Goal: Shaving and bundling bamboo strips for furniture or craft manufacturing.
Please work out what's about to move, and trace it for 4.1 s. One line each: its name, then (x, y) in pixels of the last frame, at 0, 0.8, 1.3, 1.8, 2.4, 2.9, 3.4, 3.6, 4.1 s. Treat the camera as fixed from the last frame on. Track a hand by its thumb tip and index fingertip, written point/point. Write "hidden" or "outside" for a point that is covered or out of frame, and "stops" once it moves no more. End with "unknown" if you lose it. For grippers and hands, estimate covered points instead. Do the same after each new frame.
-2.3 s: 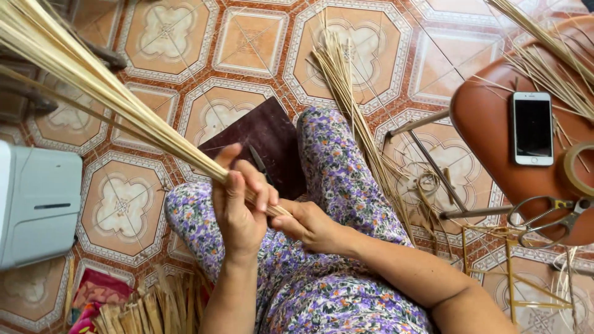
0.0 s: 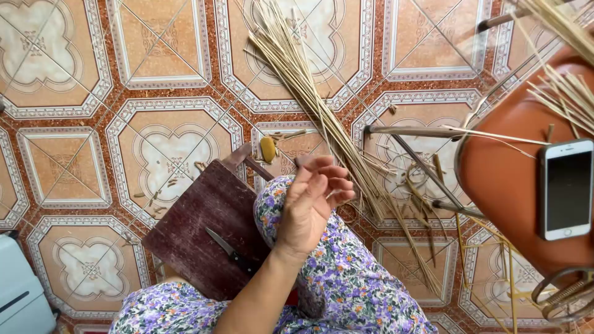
loose bundle of thin bamboo strips: (317, 111) (310, 105) (305, 98) (309, 95) (301, 114) (315, 123) (168, 304) (93, 313) outside
left hand: (323, 177)/(332, 162) (278, 155)/(291, 137) (270, 153)/(284, 135) (271, 158)/(285, 140) (287, 169)/(303, 151) (301, 197)/(310, 177) outside/(189, 303) outside/(85, 310) outside
right hand: (517, 275)/(509, 256) (344, 151)/(352, 142) (334, 124)/(335, 129) (333, 129)/(343, 130) (321, 155)/(327, 150) (334, 163)/(329, 162) outside/(252, 328) outside/(254, 333) (254, 280)/(243, 256)

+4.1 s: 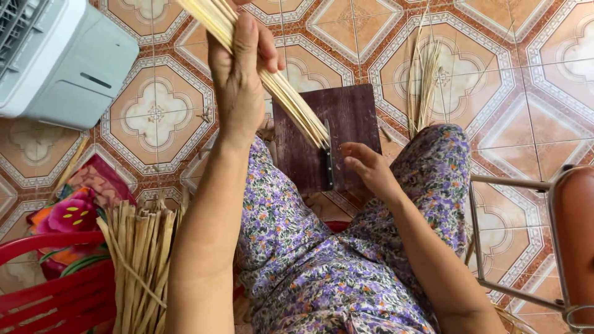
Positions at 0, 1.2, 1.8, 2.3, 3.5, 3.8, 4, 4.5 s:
loose bundle of thin bamboo strips: (237, 42) (278, 166) (317, 196) (334, 202) (347, 226) (336, 229) stops
black-handled knife: (329, 156) (373, 187) (499, 237) (506, 227) outside (583, 297) (455, 212) (376, 180)
single thin bamboo strip: hidden hidden hidden hidden (347, 219) (339, 191) (312, 154) (185, 125)
left hand: (243, 26)/(259, 7) (273, 172)/(265, 169) (302, 201)/(309, 184) (323, 211)/(326, 185) (356, 218)/(348, 218) (336, 198)/(341, 192) (313, 170)/(317, 165) (115, 119)/(112, 115)
right hand: (346, 162)/(343, 148) (392, 208)/(383, 188) (495, 236)/(476, 226) (509, 224)/(494, 206) outside outside/(593, 220) (442, 202)/(433, 186) (358, 175)/(349, 168)

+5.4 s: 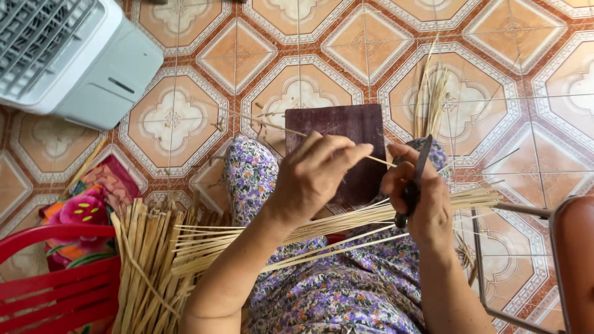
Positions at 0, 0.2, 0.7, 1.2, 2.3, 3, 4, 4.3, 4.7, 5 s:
black-handled knife: (415, 181) (411, 188) (393, 194) (366, 196) (360, 198) (360, 196) (352, 195) (340, 191) (344, 204) (362, 188)
single thin bamboo strip: (320, 141) (328, 136) (319, 137) (332, 147) (326, 150) (327, 153) (342, 166) (350, 152) (375, 141) (379, 145)
left hand: (353, 158)/(368, 146) (351, 149)/(360, 138) (342, 148)/(347, 137) (345, 164)/(349, 144) (338, 168)/(344, 147) (339, 170)/(342, 149) (336, 163)/(338, 146) (309, 196)/(322, 205) (322, 204)/(333, 224) (319, 222)/(331, 243)
right hand: (435, 168)/(395, 151) (420, 169)/(398, 165) (404, 179)/(374, 147) (373, 183)/(363, 150) (365, 182)/(357, 153) (364, 177)/(354, 157) (353, 180)/(346, 160) (340, 199)/(333, 181) (338, 211)/(341, 178) (357, 200)/(356, 176)

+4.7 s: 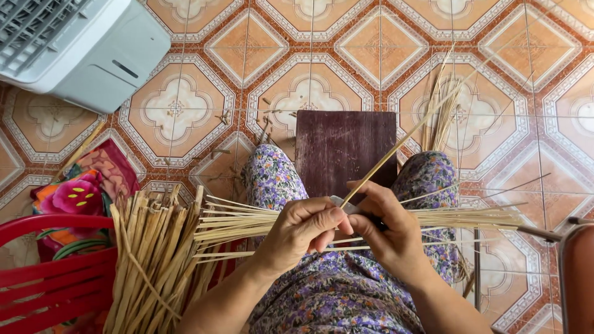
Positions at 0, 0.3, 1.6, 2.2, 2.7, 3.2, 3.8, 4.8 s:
black-handled knife: (357, 212) (375, 196) (384, 202) (388, 198) (378, 203) (387, 194) (387, 199) (381, 211)
single thin bamboo strip: (394, 150) (396, 154) (400, 169) (388, 191) (378, 193) (374, 202) (373, 204) (371, 206)
left hand: (336, 211)/(345, 232) (331, 228)/(341, 250) (341, 235)/(346, 249) (331, 246)/(346, 249) (358, 217)/(361, 227) (337, 245)/(341, 254) (347, 223)/(364, 227) (350, 232)/(349, 245)
right hand: (350, 218)/(356, 185) (369, 208)/(369, 184) (382, 210)/(380, 188) (385, 207)/(385, 186) (377, 211)/(375, 190) (386, 201)/(384, 181) (385, 206)/(385, 185) (378, 213)/(376, 194)

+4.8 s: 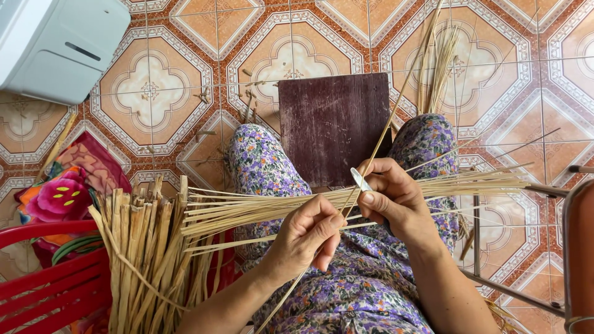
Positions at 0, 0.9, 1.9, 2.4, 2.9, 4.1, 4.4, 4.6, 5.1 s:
black-handled knife: (368, 191) (372, 184) (392, 180) (377, 182) (398, 175) (391, 186) (491, 119) (476, 100) (455, 111)
single thin bamboo strip: (357, 187) (363, 189) (364, 200) (364, 195) (360, 206) (349, 194) (292, 140) (292, 115) (309, 116)
left hand: (337, 217)/(337, 230) (351, 207)/(358, 218) (335, 240)/(340, 251) (348, 207)/(356, 214) (331, 228)/(338, 235) (348, 193)/(352, 187) (270, 149)/(282, 146) (258, 116)/(263, 114) (268, 115)/(280, 111)
right hand: (366, 193)/(362, 173) (372, 192)/(368, 173) (388, 176)/(387, 158) (376, 187)/(373, 171) (394, 170)/(394, 155) (382, 190)/(380, 178) (474, 126)/(480, 125) (464, 106)/(471, 105) (440, 118)/(445, 108)

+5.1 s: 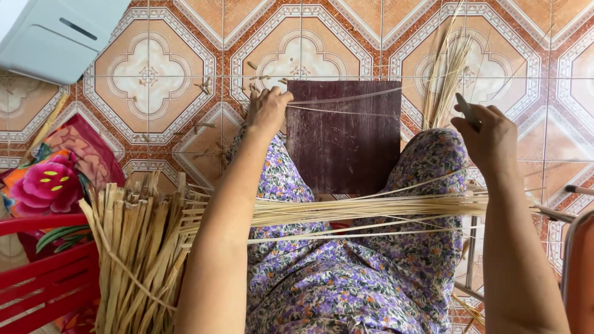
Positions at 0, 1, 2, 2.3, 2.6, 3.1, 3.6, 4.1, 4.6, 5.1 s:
black-handled knife: (470, 114) (476, 196) (546, 251) (566, 267) (516, 264) (485, 238) (405, 233) (447, 203) (485, 226) (469, 235)
single thin bamboo strip: (320, 108) (332, 108) (346, 102) stops
single thin bamboo strip: hidden hidden (360, 181) (361, 180) (361, 178) (328, 148) (122, 203) (293, 157) (388, 152) (381, 147)
left hand: (278, 104)/(289, 100) (298, 116)/(303, 105) (360, 186)/(358, 183) (358, 184)/(359, 180) (355, 180)/(358, 176) (319, 158)/(325, 154) (24, 189)/(37, 180) (221, 134)/(224, 130) (248, 130)/(251, 120) (377, 142)/(395, 114)
right hand: (454, 121)/(460, 110) (454, 189)/(455, 174) unknown

